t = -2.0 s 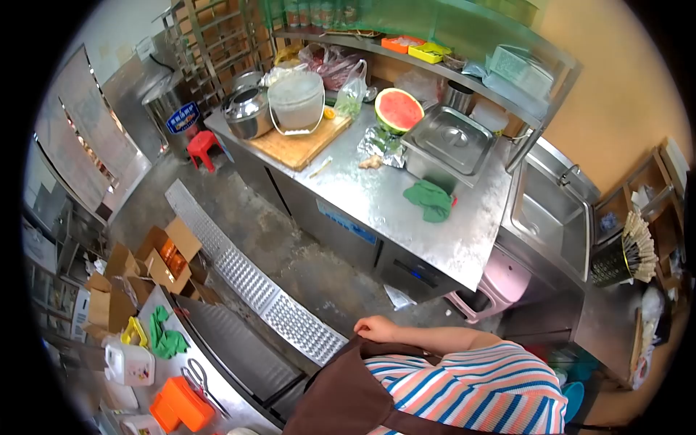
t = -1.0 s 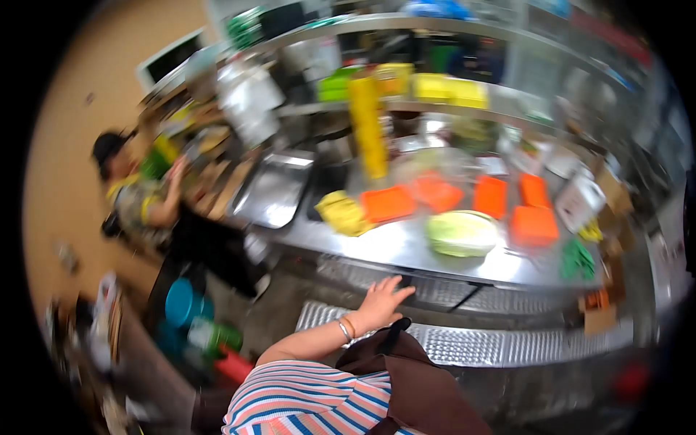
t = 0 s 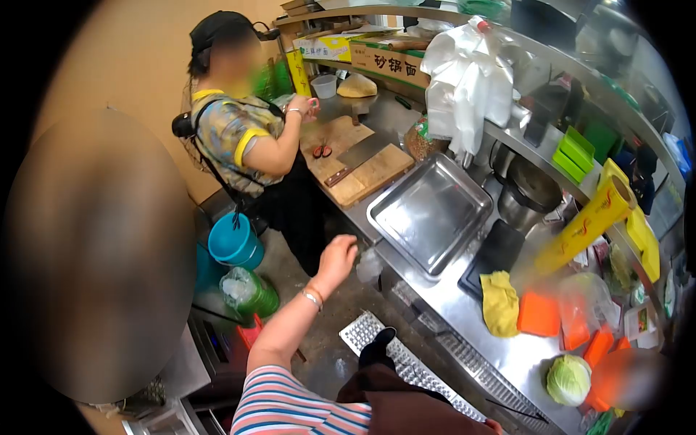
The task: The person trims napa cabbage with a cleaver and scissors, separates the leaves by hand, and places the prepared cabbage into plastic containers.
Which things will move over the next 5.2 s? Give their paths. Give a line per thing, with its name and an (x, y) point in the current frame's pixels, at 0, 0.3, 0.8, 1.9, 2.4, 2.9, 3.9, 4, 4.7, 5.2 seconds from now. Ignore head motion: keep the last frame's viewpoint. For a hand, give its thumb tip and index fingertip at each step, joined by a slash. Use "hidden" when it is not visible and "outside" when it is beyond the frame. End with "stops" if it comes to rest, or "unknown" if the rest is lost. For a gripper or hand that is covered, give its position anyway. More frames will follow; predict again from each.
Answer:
napa cabbage head: (569, 380) (569, 380) (569, 380) (575, 384) (560, 380) (561, 378) (568, 364) stops
cleaver with wooden handle: (359, 156) (362, 147) (375, 128) (604, 413) (601, 401) (596, 383) (600, 354) (599, 328) (442, 183) (488, 229)
left hand: (355, 249)/(354, 239) (340, 181)/(338, 176) (352, 170)/(353, 169) (565, 396)/(598, 372) (553, 389)/(581, 364) (552, 389)/(577, 366) (564, 387)/(562, 378) (554, 363)/(552, 354) (403, 240)/(405, 228) (439, 270)/(440, 265)
right hand: (491, 407)/(489, 403) (474, 383)/(472, 381) (470, 353)/(470, 350) outside outside/(571, 430) (561, 419)/(566, 413) (570, 381)/(570, 379) (569, 356)/(571, 353) (508, 316)/(504, 313) (507, 349)/(505, 346)

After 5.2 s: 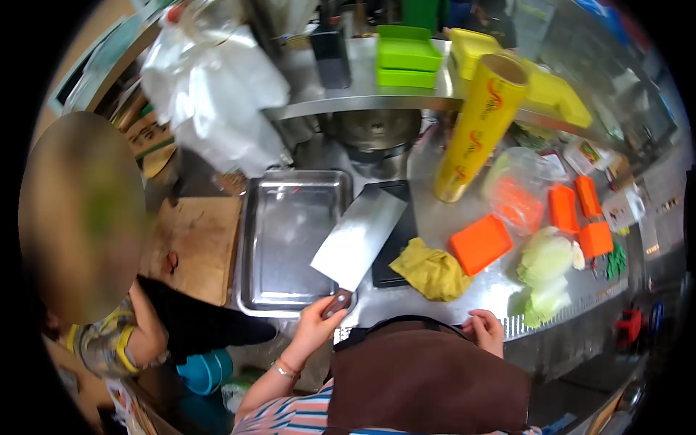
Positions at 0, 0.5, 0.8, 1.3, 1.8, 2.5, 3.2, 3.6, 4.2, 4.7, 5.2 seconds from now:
cleaver with wooden handle: (357, 241) (314, 233) (300, 260) (254, 360) (276, 344) (295, 289) (316, 233) stops
stainless steel tray: (291, 241) (291, 241) (291, 241) (293, 257) (339, 258) (318, 352) outside outside hidden hidden hidden
yellow cloth: (432, 271) (432, 271) (432, 271) (432, 271) (432, 271) (432, 271) (432, 271) (432, 271) (432, 271) (446, 284) (441, 287)
left hand: (344, 313)/(342, 302) (335, 294)/(332, 285) (328, 327)/(317, 316) (318, 411)/(302, 404) (335, 392)/(319, 386) (384, 395)/(369, 382) outside outside (414, 349)/(407, 332) (438, 289)/(426, 268) (381, 258)/(372, 250)
right hand: (473, 317)/(469, 313) (460, 321)/(456, 317) (385, 311)/(382, 304) (364, 308)/(366, 302) (448, 307)/(450, 308) (416, 326)/(412, 317) (350, 428)/(344, 424) (380, 419)/(374, 414) (496, 393)/(491, 388) (546, 346)/(545, 340) (539, 324)/(542, 317)

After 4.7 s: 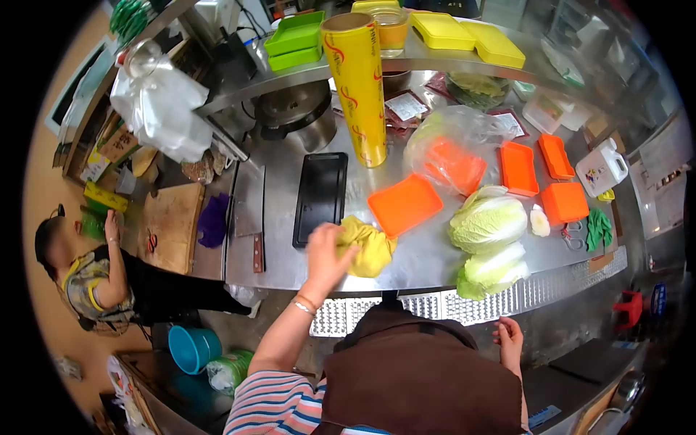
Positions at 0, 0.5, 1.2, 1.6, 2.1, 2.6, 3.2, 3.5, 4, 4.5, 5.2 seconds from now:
black rectangular tray: (321, 199) (311, 201) (467, 153) (566, 177) (544, 58) stops
yellow cloth: (365, 247) (361, 250) (361, 250) (361, 250) (361, 250) (361, 250) (330, 236) (272, 221) stops
shallow orange plastic container: (405, 204) (405, 204) (405, 204) (405, 204) (405, 204) (405, 204) (405, 204) (405, 204) (386, 220) (389, 227) (389, 227)
napa cabbage leaf: (492, 272) (492, 272) (492, 272) (492, 272) (492, 272) (492, 272) (483, 268) (480, 264) (460, 216) (404, 215) (389, 193)
napa cabbage leaf: hidden hidden hidden hidden hidden hidden hidden hidden hidden (375, 236) (320, 207)
left hand: (353, 251)/(337, 229) (301, 223)/(297, 216) (440, 195)/(438, 173) (550, 232)/(548, 210) (459, 274)/(460, 260) (462, 275)/(458, 255) (336, 250)/(331, 229) (350, 203)/(345, 181) (368, 241)/(363, 225) (361, 222)/(365, 216) (382, 209)/(378, 170)
right hand: (500, 324)/(500, 318) (493, 298)/(499, 291) (501, 268)/(500, 259) (583, 225)/(579, 219) (565, 69)/(561, 73) (556, 166)/(555, 152) (509, 283)/(500, 260) (505, 278)/(497, 264) (475, 253)/(468, 248) (425, 231)/(426, 221) (393, 230)/(393, 216)

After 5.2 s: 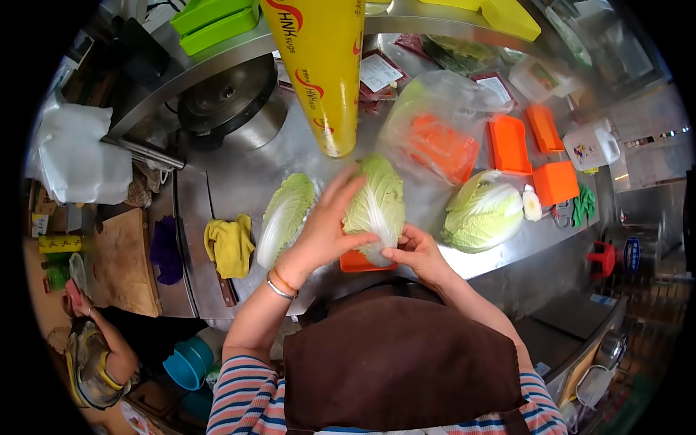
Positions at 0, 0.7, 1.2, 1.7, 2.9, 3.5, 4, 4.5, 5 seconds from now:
gray-handled scissors: (560, 214) (560, 214) (560, 214) (556, 225) (520, 208) (560, 244) (548, 259) (504, 273) (497, 245)
napa cabbage leaf: (375, 209) (349, 225) (423, 258) (590, 231) (619, 272) (441, 250) (452, 250) stops
napa cabbage leaf: (285, 217) (285, 217) (285, 217) (285, 217) (285, 217) (285, 217) (286, 211) (331, 211) (426, 222)
left hand: (370, 232)/(358, 179) (310, 252)/(307, 230) (355, 281)/(341, 252) (491, 261)/(476, 230) (470, 240)/(467, 216) (369, 232)/(363, 215) (320, 232)/(296, 215) (348, 239)/(343, 222) (441, 254)/(441, 235)
right hand: (385, 252)/(380, 230) (421, 279)/(418, 273) (566, 224)/(566, 214) (562, 236)/(564, 219) (523, 225)/(509, 208) (549, 248)/(552, 237) (539, 266)/(544, 255) (497, 293)/(491, 264) (496, 270)/(480, 248)

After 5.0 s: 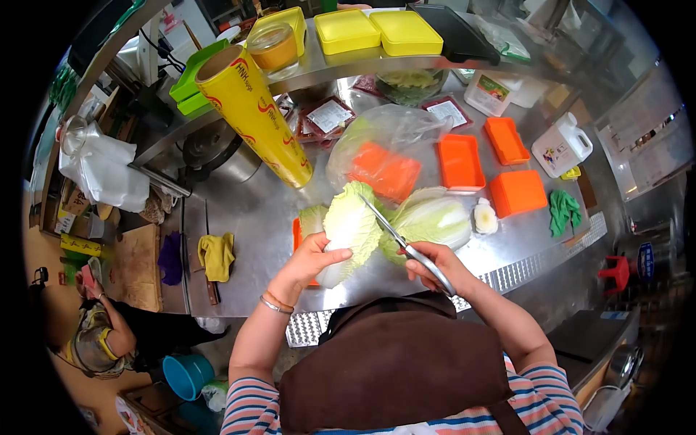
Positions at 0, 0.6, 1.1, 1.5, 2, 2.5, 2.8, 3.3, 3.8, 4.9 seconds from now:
gray-handled scissors: (408, 247) (442, 224) (472, 248) (514, 268) (513, 265) (478, 228) (446, 217) (428, 245) (421, 248) (510, 261)
napa cabbage leaf: (349, 232) (293, 217) (313, 244) (311, 233) (311, 233) (311, 233) (311, 233) (311, 233) (311, 233) hidden
napa cabbage leaf: hidden hidden hidden hidden (415, 195) (427, 207) (398, 224) (348, 241) (370, 265) (316, 238)
left hand: (349, 254)/(356, 241) (305, 225)/(309, 219) (308, 247)/(304, 238) (340, 251)/(333, 232) (398, 197)/(391, 194) (429, 216)/(434, 208) (392, 238)/(373, 210) (352, 260)/(352, 242) (369, 275)/(375, 260) (353, 250)/(343, 226)
right hand: (405, 270)/(400, 253) (438, 242)/(437, 229) (465, 263)/(464, 252) (503, 282)/(506, 270) (507, 283)/(516, 269) (475, 245)/(458, 231) (417, 249)/(415, 220) (426, 268)/(417, 243) (429, 269)/(423, 253) (499, 276)/(503, 264)

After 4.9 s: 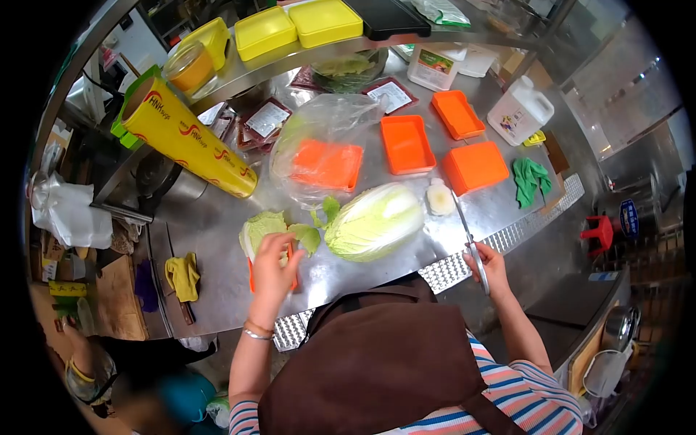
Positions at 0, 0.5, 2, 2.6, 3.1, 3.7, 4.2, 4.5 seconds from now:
gray-handled scissors: (471, 241) (465, 238) (329, 241) (392, 207) (435, 212) (425, 206) stops
napa cabbage leaf: hidden hidden (262, 229) (244, 252) (248, 287) (302, 256) (276, 246) (277, 246)
left hand: (299, 254)/(285, 231) (381, 262)/(384, 233) (261, 234)/(259, 221) (254, 250)/(246, 237) (248, 302)/(244, 287) (231, 264)/(230, 249) (250, 253)/(241, 234) (250, 252)/(243, 234)
right hand: (462, 259)/(465, 245) (458, 253)/(464, 240) (326, 257)/(324, 247) (395, 224)/(399, 199) (442, 220)/(442, 200) (325, 284)/(323, 276) (280, 271)/(287, 264) (286, 267)/(297, 258)

